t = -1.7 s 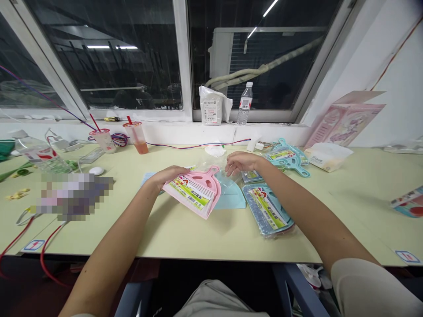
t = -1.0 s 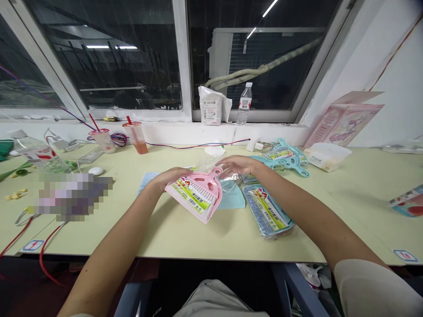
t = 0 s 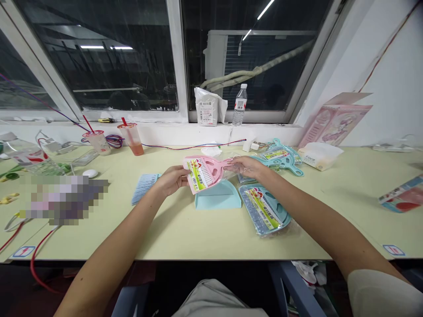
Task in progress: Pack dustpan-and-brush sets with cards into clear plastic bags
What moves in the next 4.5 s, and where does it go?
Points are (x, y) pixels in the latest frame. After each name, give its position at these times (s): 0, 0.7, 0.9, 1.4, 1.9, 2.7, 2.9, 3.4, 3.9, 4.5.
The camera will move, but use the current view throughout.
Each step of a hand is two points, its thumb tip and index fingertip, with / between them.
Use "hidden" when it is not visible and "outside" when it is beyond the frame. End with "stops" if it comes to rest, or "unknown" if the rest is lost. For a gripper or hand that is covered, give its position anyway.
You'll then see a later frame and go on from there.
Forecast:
pink dustpan-and-brush set with card: (206, 172) (205, 171) (207, 171) (208, 171) (210, 174) (214, 161) (212, 160) (212, 171) (216, 183) (217, 184)
clear plastic bag: (215, 174) (215, 173) (216, 173) (214, 172) (214, 175) (213, 164) (211, 163) (212, 173) (215, 184) (217, 185)
left hand: (192, 171)/(195, 168) (186, 168)/(190, 167) (188, 168)/(193, 167) (190, 167)/(195, 166) (191, 171)/(195, 169) (183, 158)/(188, 164) (193, 162)/(196, 164) (194, 169)/(192, 161) (195, 164)/(193, 167) (194, 165)/(192, 169)

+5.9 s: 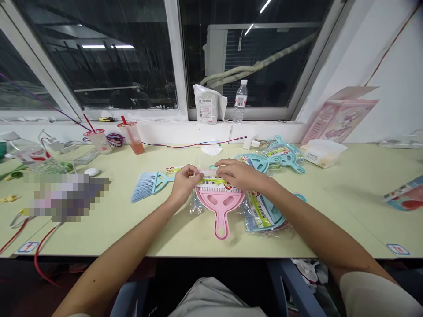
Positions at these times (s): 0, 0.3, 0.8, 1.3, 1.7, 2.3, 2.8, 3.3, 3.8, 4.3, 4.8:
pink dustpan-and-brush set with card: (219, 195) (214, 188) (211, 182) (212, 179) (214, 178) (216, 164) (265, 203) (263, 204) (265, 204) stops
clear plastic bag: (217, 195) (213, 188) (210, 183) (212, 181) (214, 180) (215, 165) (267, 206) (266, 207) (268, 207) (269, 205) (268, 209)
left hand: (204, 175)/(197, 175) (197, 169)/(191, 170) (188, 164)/(186, 164) (189, 164)/(187, 161) (190, 163)/(188, 162) (197, 168)/(192, 170) (204, 184)/(210, 181) (202, 181)/(208, 180) (201, 181)/(207, 180) (197, 179)/(201, 179) (181, 172)/(185, 170)
right hand: (220, 174)/(217, 180) (229, 168)/(227, 175) (229, 163)/(228, 163) (232, 161)/(229, 157) (233, 161)/(229, 156) (235, 176)/(239, 176) (288, 197)/(283, 196) (291, 205)/(284, 199) (289, 204)/(287, 200) (294, 201)/(289, 195) (290, 197)/(278, 174)

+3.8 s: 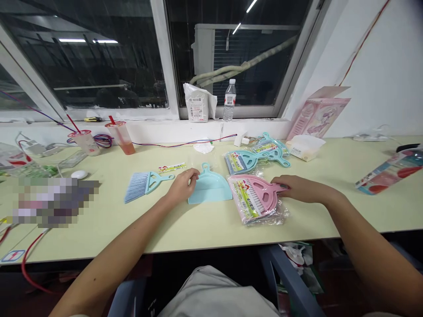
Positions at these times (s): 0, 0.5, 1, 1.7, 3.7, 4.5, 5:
light blue dustpan: (210, 187) (210, 187) (210, 187) (207, 188) (202, 199) (203, 200) (205, 202)
light blue hand brush: (145, 183) (145, 183) (142, 184) (134, 186) (200, 195) (201, 197) (202, 199)
yellow-green printed card: (172, 167) (172, 167) (172, 167) (172, 167) (172, 167) (160, 170) (169, 168)
left hand: (194, 178)/(200, 177) (190, 176)/(194, 177) (174, 170)/(178, 169) (169, 174)/(168, 171) (199, 179)/(193, 186) (182, 168)/(183, 171) (161, 169)/(160, 165)
right hand: (276, 194)/(273, 191) (280, 191)/(275, 187) (276, 188)/(265, 168) (220, 181)/(216, 179) (205, 182)/(211, 185) (205, 186)/(210, 187) (206, 187)/(211, 187)

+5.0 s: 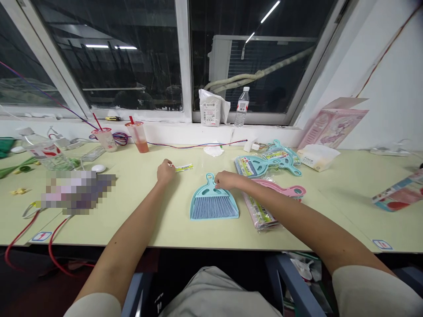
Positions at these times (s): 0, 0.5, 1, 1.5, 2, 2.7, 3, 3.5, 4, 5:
light blue dustpan: (214, 203) (215, 198) (216, 198) (216, 198) (216, 198) (202, 196) (198, 196) (196, 191) (199, 173) (199, 173)
light blue hand brush: (213, 199) (215, 197) (216, 194) (217, 193) (217, 193) (203, 193) (200, 194) (198, 189) (201, 172) (201, 171)
yellow-green printed card: (182, 167) (214, 190) (220, 197) (219, 201) (219, 200) (199, 198) (192, 198) (188, 192) (192, 172) (194, 171)
left hand: (173, 168)/(172, 164) (204, 187)/(205, 187) (209, 195)/(207, 195) (208, 198)/(209, 195) (209, 198)/(208, 193) (187, 169)/(189, 170) (180, 170)/(179, 171) (179, 169)/(178, 172) unknown
right hand: (216, 188)/(221, 189) (218, 186)/(222, 185) (217, 186)/(222, 185) (218, 185)/(221, 185) (218, 185)/(223, 185) (214, 189)/(218, 193) (214, 187)/(219, 191) (218, 188)/(217, 184) (219, 178)/(221, 175) (219, 179)/(221, 176)

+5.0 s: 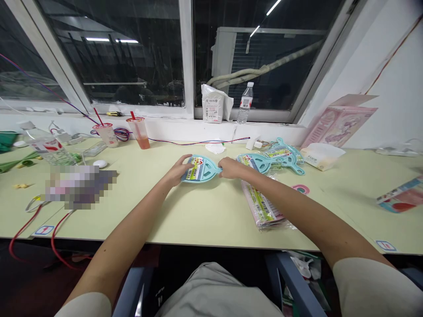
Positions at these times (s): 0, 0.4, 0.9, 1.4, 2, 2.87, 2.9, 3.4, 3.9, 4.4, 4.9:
light blue dustpan: (200, 170) (198, 165) (182, 160) (181, 161) (186, 163) (195, 163) (195, 163) (197, 163) (199, 164) (201, 164) (203, 162)
light blue hand brush: (202, 168) (199, 165) (184, 159) (183, 159) (188, 161) (197, 161) (197, 161) (199, 161) (201, 162) (203, 163) (205, 161)
yellow-green printed card: (196, 168) (194, 164) (179, 160) (178, 160) (184, 161) (192, 161) (192, 161) (194, 161) (196, 162) (197, 164) (200, 162)
clear plastic bag: hidden hidden (215, 163) (215, 158) (223, 158) (213, 160) (213, 160) (215, 161) (214, 161) stops
left hand: (195, 166)/(195, 159) (186, 164)/(189, 162) (172, 162)/(171, 159) (171, 161)/(170, 158) (177, 162)/(176, 159) (183, 163)/(186, 159) stops
right hand: (220, 177)/(223, 174) (215, 171)/(216, 166) (223, 165)/(225, 161) (223, 163)/(222, 159) (233, 155)/(234, 149) (224, 158)/(225, 153) (224, 157)/(225, 153) (228, 154)/(229, 152) (221, 159)/(223, 156) (221, 161)/(218, 157) (223, 159)/(219, 157)

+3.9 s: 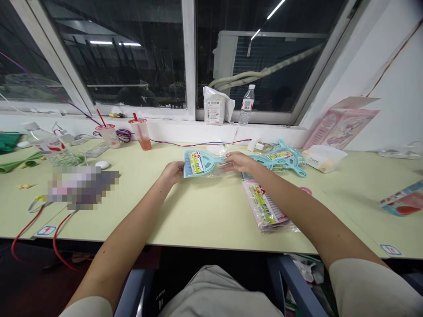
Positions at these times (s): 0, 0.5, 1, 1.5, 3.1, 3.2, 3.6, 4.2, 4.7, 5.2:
light blue dustpan: (201, 165) (203, 166) (205, 164) (205, 164) (209, 167) (210, 166) (213, 158) stops
light blue hand brush: (202, 163) (205, 164) (206, 162) (207, 163) (211, 165) (212, 165) (215, 158) stops
yellow-green printed card: (197, 164) (199, 165) (201, 163) (202, 164) (206, 166) (207, 165) (208, 158) stops
right hand: (223, 161)/(224, 157) (222, 162)/(219, 159) (225, 161)/(221, 158) (228, 165)/(223, 160) (229, 165)/(233, 164) (228, 164)/(233, 164) (234, 163)/(235, 163) stops

